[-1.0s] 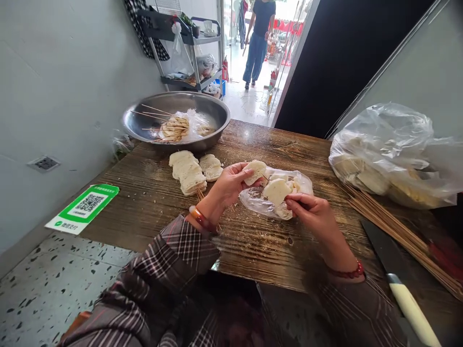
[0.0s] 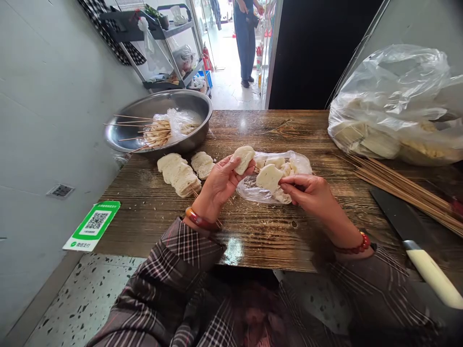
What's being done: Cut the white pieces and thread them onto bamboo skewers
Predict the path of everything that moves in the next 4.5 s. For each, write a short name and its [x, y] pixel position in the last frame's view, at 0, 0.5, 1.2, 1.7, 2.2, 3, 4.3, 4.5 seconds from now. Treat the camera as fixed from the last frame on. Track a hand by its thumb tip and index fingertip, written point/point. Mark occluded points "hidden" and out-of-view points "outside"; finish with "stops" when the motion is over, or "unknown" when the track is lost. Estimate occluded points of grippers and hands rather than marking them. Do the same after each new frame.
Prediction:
left hand: [242, 158]/[246, 154] [243, 158]/[247, 154] [252, 162]/[251, 157] [256, 165]/[255, 160] [244, 157]/[252, 160] [242, 159]/[255, 159] [239, 160]/[257, 163] [241, 160]/[257, 165]

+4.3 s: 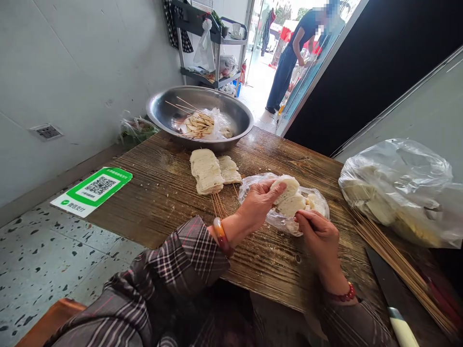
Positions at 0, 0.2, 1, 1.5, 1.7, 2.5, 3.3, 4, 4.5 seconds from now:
bamboo skewer with white slices: [291, 202] [291, 203] [287, 201] [291, 203] [309, 198] [335, 191] [338, 192] [335, 192] [310, 200]
round white bun slice: [286, 188] [287, 188] [284, 186] [288, 190] [304, 182] [334, 174] [338, 175] [335, 175] [304, 185]
left hand: [292, 183]/[296, 190] [293, 184]/[296, 192] [290, 182]/[291, 186] [294, 186]/[294, 188] [291, 180]/[288, 180] [275, 193]/[278, 192] [268, 190]/[269, 179] [285, 181]/[282, 175] [280, 171]/[281, 159]
right hand: [298, 216]/[293, 214] [297, 216]/[293, 216] [297, 214]/[291, 212] [299, 213]/[294, 214] [316, 210]/[311, 210] [336, 205]/[330, 203] [339, 207]/[331, 206] [338, 207]/[330, 205] [320, 212]/[313, 212]

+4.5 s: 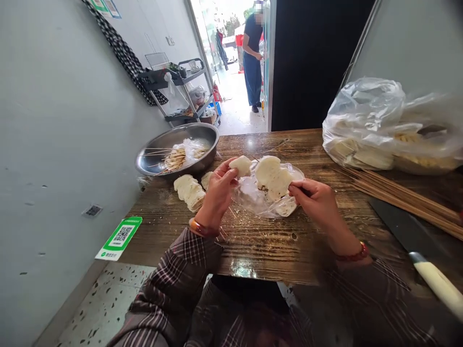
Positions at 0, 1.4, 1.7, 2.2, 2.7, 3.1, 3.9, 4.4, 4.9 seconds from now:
bamboo skewer with white slices: [279, 181] [276, 190] [274, 190] [273, 190] [273, 192] [272, 192] [268, 191] [278, 178] [259, 171]
round white bun slice: [268, 171] [265, 182] [264, 182] [264, 183] [265, 184] [265, 185] [257, 183] [269, 169] [248, 160]
small white bun slice: [241, 166] [241, 170] [244, 173] [248, 174] [249, 175] [249, 176] [245, 176] [257, 159] [236, 149]
left hand: [238, 169]/[239, 159] [235, 170]/[235, 166] [238, 172]/[239, 168] [239, 172]/[241, 171] [240, 174]/[243, 173] [239, 174]/[245, 169] [239, 171]/[241, 171] [242, 175]/[242, 172] [259, 190]/[260, 188]
right hand: [290, 188]/[286, 191] [284, 195]/[281, 198] [282, 196]/[280, 199] [280, 196]/[279, 200] [279, 198]/[280, 202] [278, 198]/[279, 203] [277, 198]/[273, 198] [286, 190]/[284, 188] [260, 186]/[265, 183]

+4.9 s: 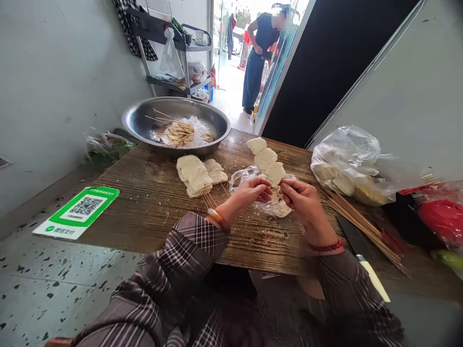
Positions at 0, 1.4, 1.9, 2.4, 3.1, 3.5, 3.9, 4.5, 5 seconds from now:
bamboo skewer with white slices: [273, 172] [213, 175] [215, 170] stops
round white bun slice: [265, 159] [209, 170] [212, 166] stops
small white bun slice: [257, 146] [203, 164] [206, 160] stops
right hand: [280, 185]/[278, 184] [224, 187]/[221, 188] unknown

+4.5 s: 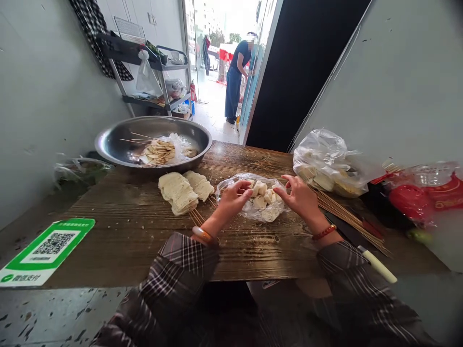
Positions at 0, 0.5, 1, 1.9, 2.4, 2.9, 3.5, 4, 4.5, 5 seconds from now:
thin bamboo skewer: hidden hidden hidden hidden [308, 193] [277, 220] [270, 210] [268, 209] [267, 207] [265, 206]
left hand: [253, 192]/[253, 187] [255, 215]/[257, 216] [274, 232]/[270, 235] [255, 199]/[258, 191] [256, 191]/[251, 186] [252, 187]/[249, 187] [248, 185]/[249, 182] [248, 185]/[247, 183] [250, 184]/[246, 183] [254, 185]/[247, 185]
right hand: [274, 189]/[282, 179] [277, 193]/[279, 195] [273, 184]/[273, 193] [278, 174]/[276, 181] [308, 182]/[302, 176] [261, 203]/[255, 207] [261, 203]/[253, 196] [263, 204]/[254, 195] [261, 205]/[253, 195] [259, 203]/[252, 197]

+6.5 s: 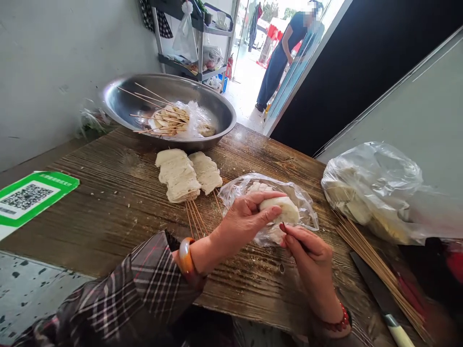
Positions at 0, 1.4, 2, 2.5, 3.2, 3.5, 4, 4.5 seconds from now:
thin bamboo skewer: [289, 237] [284, 231] [302, 236] [312, 243] [313, 239] stops
oval white bun slice: [280, 209] [278, 204] [300, 204] [310, 201] [314, 199] stops
left hand: [285, 209]/[290, 199] [280, 199]/[283, 193] [282, 199]/[283, 191] [296, 285]/[307, 280] [283, 230]/[276, 223] [285, 231]/[283, 226] [286, 208]/[281, 196] [279, 205]/[278, 198]
right hand: [285, 236]/[278, 228] [281, 230]/[275, 222] [301, 223]/[296, 217] [310, 220]/[304, 214] [314, 218]/[306, 210] [314, 219]/[307, 210] stops

